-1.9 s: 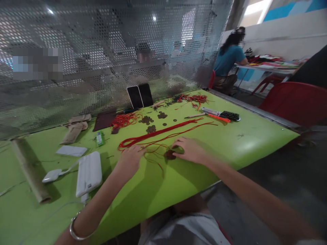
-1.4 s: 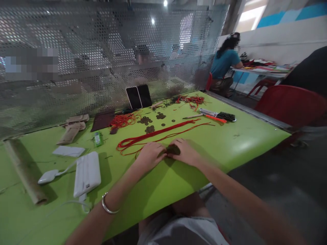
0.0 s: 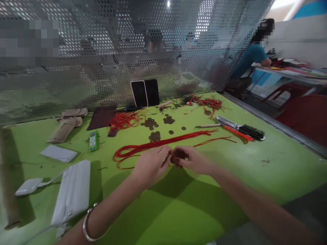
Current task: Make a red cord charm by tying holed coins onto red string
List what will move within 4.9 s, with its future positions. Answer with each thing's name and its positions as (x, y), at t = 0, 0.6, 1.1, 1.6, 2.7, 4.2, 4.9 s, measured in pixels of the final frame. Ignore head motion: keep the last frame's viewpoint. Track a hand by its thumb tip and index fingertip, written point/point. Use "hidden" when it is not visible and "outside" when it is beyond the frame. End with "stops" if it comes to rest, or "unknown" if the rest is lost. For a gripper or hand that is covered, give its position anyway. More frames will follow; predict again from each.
brass coin charm on red cord: (178, 155) (178, 162) (178, 164) (179, 167) (212, 135) (217, 136) (190, 161)
left hand: (169, 156)/(169, 155) (168, 163)/(167, 165) (170, 162)/(169, 165) (174, 163)/(173, 169) (136, 146)/(133, 152) (128, 145)/(127, 145) (181, 160)/(180, 166)
right hand: (172, 159)/(174, 161) (172, 167)/(174, 168) (172, 163)/(176, 169) (175, 161)/(178, 170) (209, 133)/(209, 137) (211, 136)/(209, 139) (187, 161)/(188, 167)

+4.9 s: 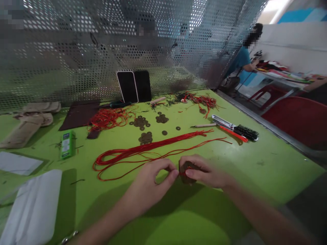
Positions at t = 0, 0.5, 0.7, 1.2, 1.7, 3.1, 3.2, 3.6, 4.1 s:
brass coin charm on red cord: (189, 172) (193, 171) (199, 169) (180, 166) (170, 182) (129, 193) (129, 193) (128, 193) (114, 195)
left hand: (178, 171)/(177, 179) (169, 165)/(168, 170) (152, 150)/(151, 153) (150, 154)/(148, 154) (173, 184)/(178, 182) (128, 197)/(132, 191) (128, 196)/(131, 192) (126, 197)/(131, 194) (115, 201)/(118, 195)
right hand: (185, 174)/(186, 179) (186, 174)/(186, 177) (196, 172)/(194, 176) (181, 164)/(178, 163) (176, 178)/(170, 175) (191, 181)/(180, 179) (200, 177)/(191, 175) (206, 175)/(198, 171) (206, 173)/(199, 171)

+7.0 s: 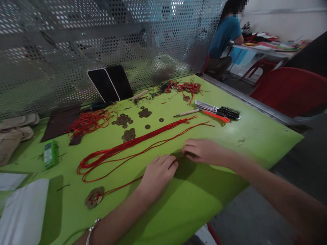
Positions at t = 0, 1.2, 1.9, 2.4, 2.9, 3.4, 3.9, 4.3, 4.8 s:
wooden-handled carving knife: (186, 113) (192, 112) (205, 141) (202, 148) (204, 149) (201, 147) stops
left hand: (166, 166)/(176, 163) (175, 163)/(173, 167) (169, 164)/(176, 162) (172, 164)/(177, 163) (174, 165)/(178, 163) stops
right hand: (187, 155)/(184, 154) (195, 109)/(190, 108) (192, 149)/(191, 148) (190, 156)/(191, 155) (191, 156)/(190, 155) (189, 155)/(189, 155) stops

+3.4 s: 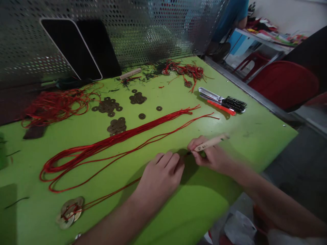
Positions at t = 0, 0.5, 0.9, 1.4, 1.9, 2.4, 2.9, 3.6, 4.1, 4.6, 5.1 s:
wooden-handled carving knife: (208, 144) (210, 145) (213, 143) (211, 144) (213, 146) (212, 145) (212, 145) (213, 147) (216, 148) (212, 147) (213, 147)
left hand: (173, 166)/(180, 162) (174, 166)/(181, 161) (175, 166)/(182, 160) (175, 166)/(181, 162) (177, 166)/(181, 162) (177, 165)/(182, 162) (175, 166)/(181, 163) (179, 166)/(182, 162) stops

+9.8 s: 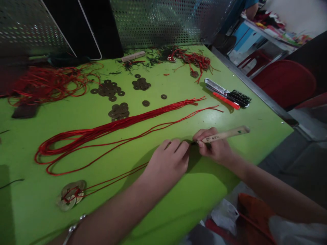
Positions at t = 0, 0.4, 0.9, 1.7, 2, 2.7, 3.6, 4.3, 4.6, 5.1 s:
wooden-handled carving knife: (221, 135) (222, 136) (223, 140) (221, 135) (219, 135) (220, 134) (219, 133) (221, 134) (210, 138) (215, 141)
left hand: (184, 154)/(184, 153) (185, 154)/(185, 153) (184, 155)/(184, 154) (183, 155)/(185, 153) (182, 155)/(185, 153) (183, 155)/(185, 153) (181, 156)/(184, 154) (179, 157)/(182, 156) (174, 154)/(184, 149) (184, 149)/(186, 146)
right hand: (197, 143)/(199, 142) (197, 144)/(199, 143) (197, 145)/(200, 144) (197, 142)/(198, 142) (197, 142)/(198, 142) (197, 142)/(199, 142) (197, 142)/(199, 141) (206, 136)/(205, 131) (198, 140)/(198, 139) (197, 142)/(206, 143)

